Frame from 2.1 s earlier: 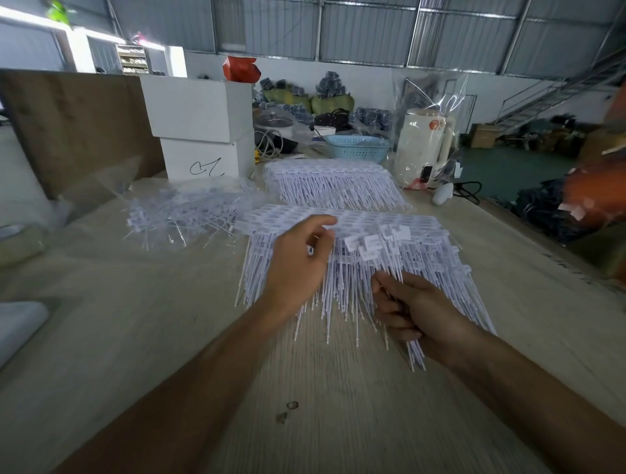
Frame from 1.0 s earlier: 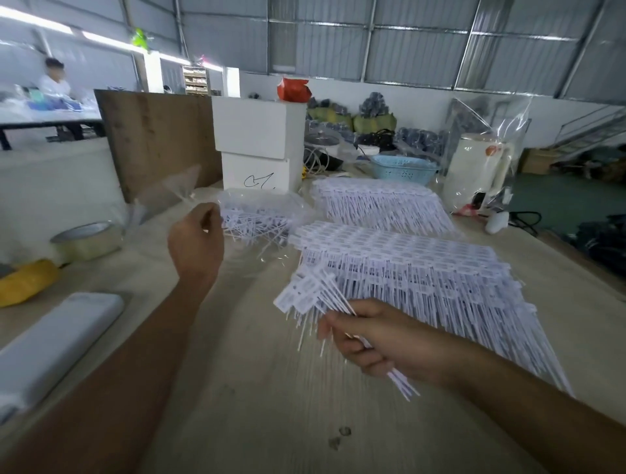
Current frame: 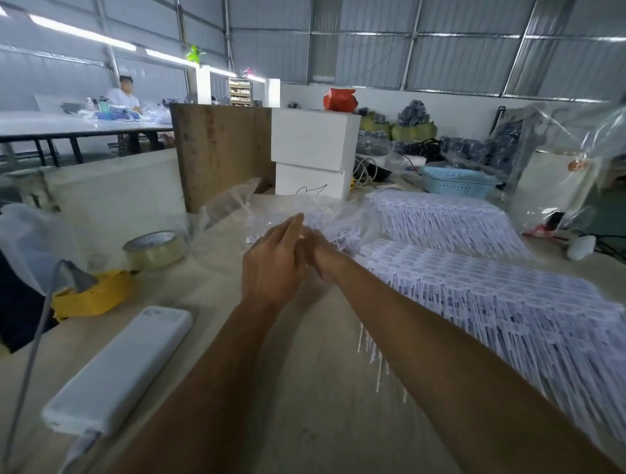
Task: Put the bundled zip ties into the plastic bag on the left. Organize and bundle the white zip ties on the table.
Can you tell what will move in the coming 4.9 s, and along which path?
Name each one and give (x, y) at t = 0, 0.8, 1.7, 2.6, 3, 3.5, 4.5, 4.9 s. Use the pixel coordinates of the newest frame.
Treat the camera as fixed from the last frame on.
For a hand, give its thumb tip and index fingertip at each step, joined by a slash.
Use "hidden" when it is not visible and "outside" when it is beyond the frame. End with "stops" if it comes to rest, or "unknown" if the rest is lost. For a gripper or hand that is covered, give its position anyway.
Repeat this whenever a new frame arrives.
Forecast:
clear plastic bag of zip ties: (323, 223) (362, 258) stops
strip of joined white zip ties: hidden (461, 321) (480, 296) (485, 278) (478, 320) (419, 331) (401, 350) (404, 349)
left hand: (292, 244)/(297, 217) (398, 286)/(399, 279) (382, 257)/(385, 265) (371, 250)/(374, 246) (384, 249)/(372, 236) (520, 350)/(520, 310) (529, 356)/(517, 363) (528, 361)/(557, 335)
right hand: (292, 240)/(286, 239) (567, 335)/(544, 326) outside outside (617, 334)/(617, 345) (593, 348)/(584, 359) (560, 354)/(550, 345) (574, 355)/(560, 368)

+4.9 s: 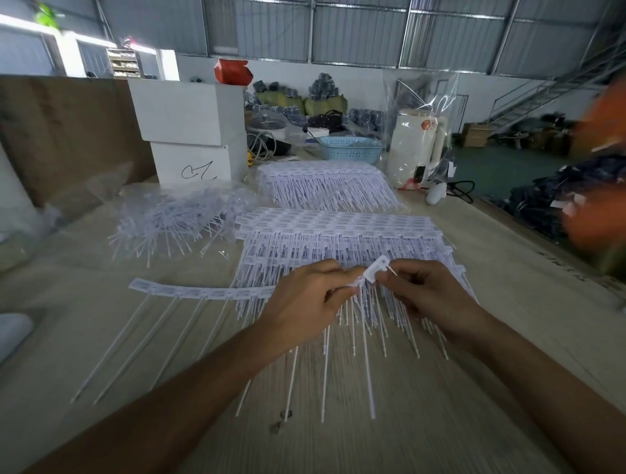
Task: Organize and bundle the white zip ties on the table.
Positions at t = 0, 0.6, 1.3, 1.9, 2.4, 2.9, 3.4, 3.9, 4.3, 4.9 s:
strip of joined white zip ties: (254, 298) (247, 298) (259, 303) (257, 306) (256, 308) (257, 306) (258, 295) (257, 294) (251, 289) (242, 287)
bunch of separated white zip ties: hidden (372, 264) (380, 254) (383, 259) (380, 259) (379, 260) (382, 256) (381, 254) (382, 260) (367, 276)
left hand: (354, 284)/(371, 259) (350, 285)/(366, 270) (353, 280)/(360, 254) (350, 273)/(352, 275) (352, 281)/(358, 286) (347, 280)/(351, 289) (353, 282)/(354, 266) (353, 276)/(352, 260) (350, 270)/(350, 256) (335, 265)/(336, 248)
right hand: (378, 271)/(373, 284) (375, 267)/(365, 286) (375, 266)/(371, 291) (374, 265)/(363, 294) (374, 268)/(365, 298) (373, 270)/(367, 302) (374, 265)/(368, 297) (378, 259)/(393, 310) (373, 268)/(394, 316) (368, 284)/(372, 318)

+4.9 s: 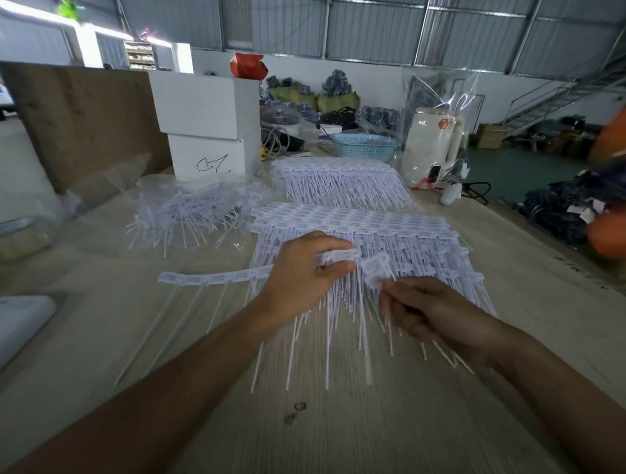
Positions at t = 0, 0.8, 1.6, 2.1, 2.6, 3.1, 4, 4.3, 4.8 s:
strip of joined white zip ties: (259, 280) (288, 287) (284, 280) (281, 287) (287, 276) (301, 242) (281, 275) (285, 275) (281, 283)
bunch of separated white zip ties: (384, 274) (394, 247) (393, 247) (391, 249) (395, 250) (409, 254) (398, 254) (388, 257) (400, 249)
left hand: (352, 262)/(353, 245) (372, 273)/(385, 250) (361, 265)/(372, 263) (358, 264)/(365, 279) (367, 269)/(372, 255) (357, 268)/(376, 262) (364, 267)/(368, 247) (368, 271)/(366, 255) (366, 277)/(368, 250)
right hand: (386, 282)/(388, 316) (394, 263)/(393, 290) (394, 266)/(395, 296) (390, 270)/(394, 300) (397, 262)/(414, 294) (411, 258)/(437, 285) (399, 255)/(390, 290) (386, 265)/(371, 288) (397, 265)/(393, 285)

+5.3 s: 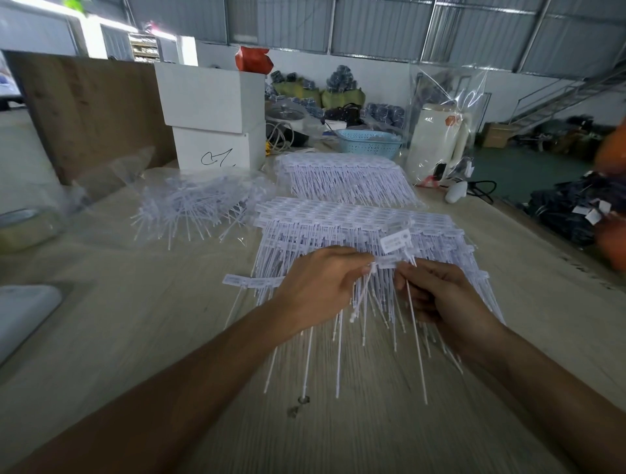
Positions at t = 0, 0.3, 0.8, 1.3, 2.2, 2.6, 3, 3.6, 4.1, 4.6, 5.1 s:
strip of joined white zip ties: (279, 284) (279, 285) (277, 289) (278, 272) (279, 259) (283, 272) (328, 265) (327, 258) (306, 320) (295, 287) (340, 315)
bunch of separated white zip ties: (404, 247) (406, 247) (406, 247) (404, 251) (402, 262) (401, 249) (400, 255) (392, 257) (397, 251) (398, 249) (408, 243)
left hand: (360, 263)/(375, 255) (354, 267)/(376, 260) (362, 257)/(372, 270) (361, 265)/(380, 251) (335, 269)/(379, 251) (379, 258)/(380, 257) (366, 246)/(368, 248) (359, 243)/(362, 246) (349, 245)/(367, 222) (389, 278)/(380, 254) (367, 270)/(368, 251)
right hand: (400, 262)/(400, 290) (401, 262)/(402, 287) (399, 263)/(405, 290) (398, 260)/(405, 290) (404, 274)/(395, 289) (400, 263)/(390, 287) (402, 264)/(382, 290) (398, 264)/(375, 294) (400, 260)/(387, 285) (388, 265)/(405, 292) (397, 266)/(406, 281)

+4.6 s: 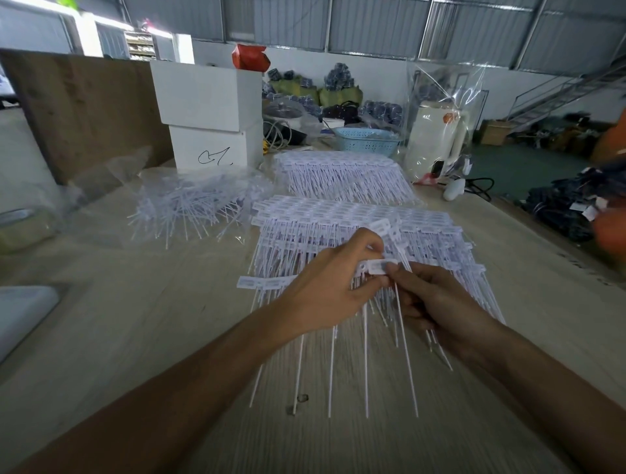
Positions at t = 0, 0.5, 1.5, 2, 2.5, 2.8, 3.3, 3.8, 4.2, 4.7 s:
strip of joined white zip ties: (293, 285) (338, 314) (335, 310) (337, 289) (332, 300) (332, 299) (318, 329) (343, 262) (357, 268) (353, 263)
bunch of separated white zip ties: (396, 246) (406, 240) (412, 241) (401, 245) (388, 258) (384, 262) (399, 254) (403, 252) (408, 247) (414, 242)
left hand: (387, 276)/(378, 252) (366, 268)/(366, 249) (363, 259)/(372, 259) (357, 242)/(367, 227) (353, 244)/(362, 230) (341, 239)/(358, 233) (362, 260)/(371, 235) (374, 265)/(365, 237) (377, 268)/(380, 246) (368, 268)/(366, 249)
right hand: (386, 263)/(404, 290) (396, 263)/(405, 279) (398, 262)/(399, 284) (401, 256)/(382, 279) (392, 268)/(403, 295) (389, 273)/(404, 300) (396, 263)/(393, 287) (396, 264)/(385, 274) (395, 262)/(400, 280) (400, 256)/(406, 279)

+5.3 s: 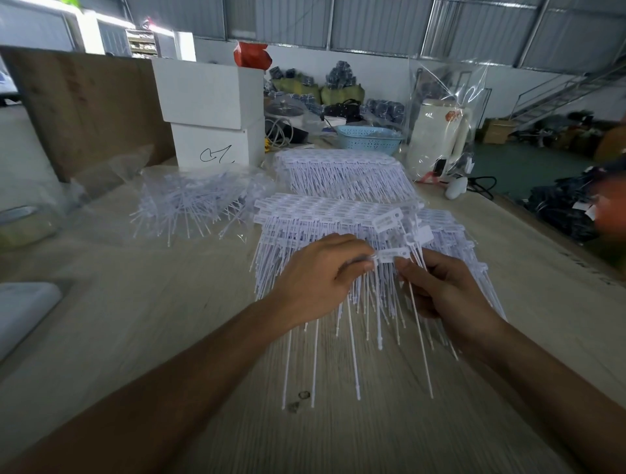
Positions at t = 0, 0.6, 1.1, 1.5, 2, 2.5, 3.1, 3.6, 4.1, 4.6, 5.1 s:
strip of joined white zip ties: (347, 303) (341, 298) (348, 296) (344, 286) (336, 290) (324, 291) (354, 263) (360, 267) (359, 258) (359, 280) (345, 281)
bunch of separated white zip ties: (414, 239) (417, 240) (413, 238) (403, 246) (391, 257) (386, 264) (398, 253) (409, 244) (415, 238) (421, 235) (423, 235)
left hand: (370, 259)/(370, 257) (368, 261)/(376, 257) (368, 261)/(380, 246) (362, 245)/(368, 226) (350, 238)/(362, 227) (331, 238)/(350, 232) (368, 263)/(380, 238) (363, 271)/(378, 240) (369, 262)/(368, 245) (369, 257)/(369, 256) (361, 257)/(369, 258)
right hand: (399, 258)/(409, 282) (401, 262)/(404, 280) (402, 253)/(405, 281) (406, 250)/(389, 276) (394, 262)/(415, 291) (390, 269)/(414, 295) (391, 263)/(385, 285) (397, 261)/(401, 278) (399, 252)/(413, 279) (401, 257)/(409, 274) (403, 257)/(403, 268)

